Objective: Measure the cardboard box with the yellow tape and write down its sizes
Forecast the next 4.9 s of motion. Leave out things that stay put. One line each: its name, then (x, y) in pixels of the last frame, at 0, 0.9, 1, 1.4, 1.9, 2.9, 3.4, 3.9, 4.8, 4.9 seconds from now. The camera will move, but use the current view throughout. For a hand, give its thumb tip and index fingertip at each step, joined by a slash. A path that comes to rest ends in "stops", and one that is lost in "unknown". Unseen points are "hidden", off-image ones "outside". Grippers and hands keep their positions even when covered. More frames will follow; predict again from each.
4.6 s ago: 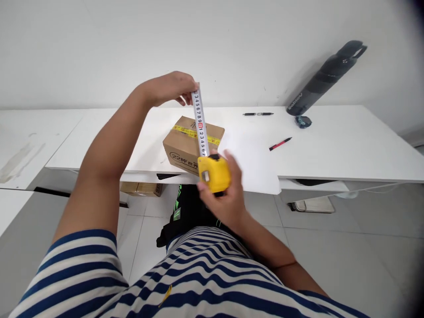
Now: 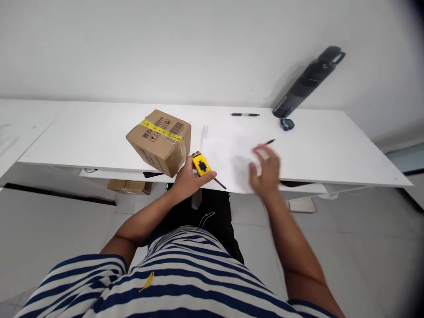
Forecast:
yellow tape measure: (201, 164) (173, 129) (178, 129) stops
red pen: (266, 144) (245, 141) (247, 141) (239, 143) (224, 129) (221, 130) (223, 130) stops
left hand: (215, 172)/(201, 163) (199, 142)/(194, 126) (207, 149)/(204, 130) (213, 154)/(211, 132) (212, 152)/(213, 135) stops
right hand: (246, 167)/(246, 149) (248, 145)/(240, 150) (246, 146)/(240, 151) (244, 144)/(238, 143) (213, 125)/(212, 132) (207, 129)/(211, 140) stops

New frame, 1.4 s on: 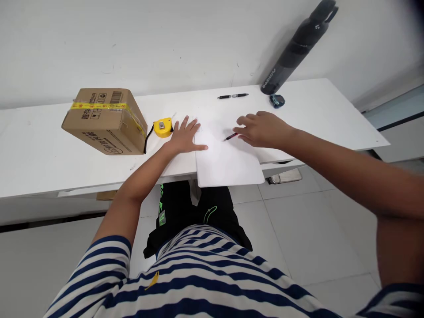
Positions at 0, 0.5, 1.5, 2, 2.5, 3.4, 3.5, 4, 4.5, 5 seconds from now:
cardboard box with yellow tape: (106, 121) (106, 121) (106, 121) (106, 121) (106, 121) (106, 121) (106, 121) (106, 121) (106, 121) (134, 138)
yellow tape measure: (163, 127) (163, 127) (163, 127) (163, 127) (163, 127) (163, 127) (163, 127) (165, 127) (193, 157) (204, 167)
red pen: (235, 134) (218, 122) (214, 123) (216, 123) (217, 123) (219, 121) (217, 122) (215, 130) (220, 136) (220, 136)
left hand: (208, 150)/(200, 125) (206, 148)/(204, 127) (207, 147)/(204, 127) (207, 148)/(203, 127) (207, 147)/(204, 126) (206, 148)/(204, 128) (206, 147)/(203, 128) (175, 136)/(167, 122) (196, 138)/(192, 147) (144, 135)/(120, 114)
right hand: (240, 134)/(232, 133) (203, 117)/(202, 126) (197, 124)/(203, 134) (197, 123)/(204, 135) (199, 124)/(205, 134) (200, 123)/(207, 134) (200, 123)/(205, 134) (220, 130)/(218, 120) (180, 168)/(185, 135) (193, 183)/(199, 158)

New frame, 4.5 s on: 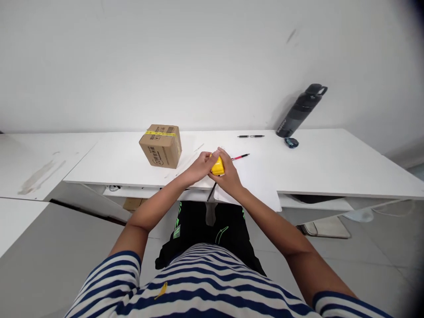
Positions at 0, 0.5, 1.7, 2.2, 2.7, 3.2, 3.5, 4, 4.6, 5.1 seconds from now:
cardboard box with yellow tape: (161, 146) (175, 154) (196, 161) (198, 162) (198, 162) (197, 155) (198, 153) (198, 155) (198, 158) (188, 168)
yellow tape measure: (217, 165) (224, 172) (240, 153) (233, 147) (232, 145) (188, 177) (188, 170) (192, 172) (239, 163) (221, 152)
left hand: (221, 149)/(217, 159) (187, 148)/(174, 136) (182, 149)/(175, 156) (183, 146)/(179, 155) (182, 145)/(176, 151) (205, 128)/(201, 133) (207, 136)/(205, 139) (207, 139)/(205, 141) (205, 158)/(204, 142) (161, 154)/(166, 156)
right hand: (207, 173)/(213, 152) (216, 181)/(222, 166) (234, 162)/(239, 149) (227, 158)/(231, 145) (227, 154)/(231, 143) (179, 185)/(183, 165) (170, 178)/(191, 156) (174, 179)/(191, 156) (226, 165)/(254, 149) (210, 158)/(221, 148)

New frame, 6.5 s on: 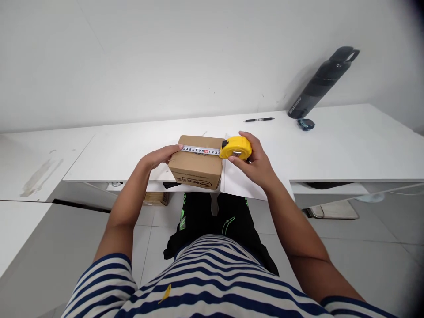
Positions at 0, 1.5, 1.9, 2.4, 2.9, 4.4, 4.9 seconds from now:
cardboard box with yellow tape: (197, 162) (184, 146) stops
yellow tape measure: (237, 148) (234, 192) (228, 182) (224, 163) hidden (231, 162) (231, 162)
red pen: (246, 145) (246, 145) (246, 145) (237, 140) (244, 138) stops
left hand: (183, 149)/(185, 155) (174, 172)/(184, 167) (242, 191)/(239, 178) (235, 175)/(229, 158) unknown
right hand: (229, 160)/(236, 134) (227, 192)/(236, 185) (230, 207)/(232, 184) (245, 138)/(243, 137) (231, 133)/(231, 142) (230, 138)/(235, 144) (232, 138)/(234, 144)

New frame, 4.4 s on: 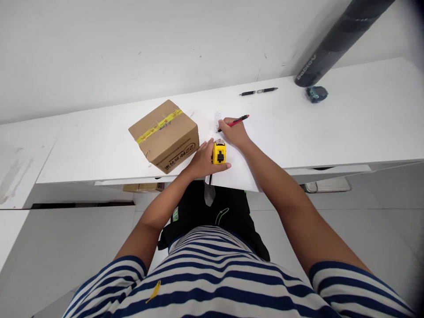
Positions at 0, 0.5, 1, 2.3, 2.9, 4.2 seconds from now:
cardboard box with yellow tape: (165, 136) (165, 136) (165, 136) (158, 142) (141, 172) (173, 154)
yellow tape measure: (220, 153) (220, 153) (220, 153) (196, 166) (190, 160) (217, 136)
red pen: (235, 122) (237, 122) (238, 121) (207, 130) stops
right hand: (220, 121)/(225, 130) (221, 121)/(224, 129) (223, 120)/(226, 127) (190, 181)/(187, 153) (179, 184)/(185, 154) (205, 154)/(207, 138)

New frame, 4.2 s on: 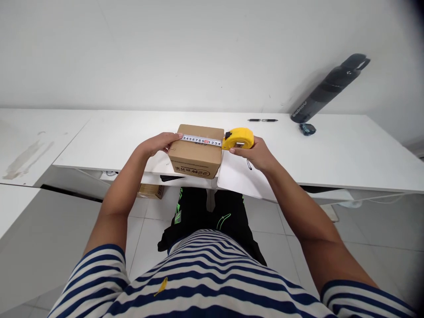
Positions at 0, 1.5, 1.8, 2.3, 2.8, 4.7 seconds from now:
cardboard box with yellow tape: (197, 151) (203, 148) (202, 150) (198, 149) (182, 146) (183, 148)
yellow tape measure: (239, 140) (194, 163) (200, 168) (237, 160) (235, 129) (218, 124)
left hand: (185, 135)/(182, 145) (213, 127)/(199, 130) (210, 126)/(196, 129) (219, 158)/(220, 137) (169, 162)/(162, 144) (167, 131)/(164, 147)
right hand: (228, 151)/(229, 141) (174, 168)/(203, 161) (181, 170)/(206, 166) (219, 165)/(242, 150) (235, 130)/(226, 130) (212, 135)/(210, 124)

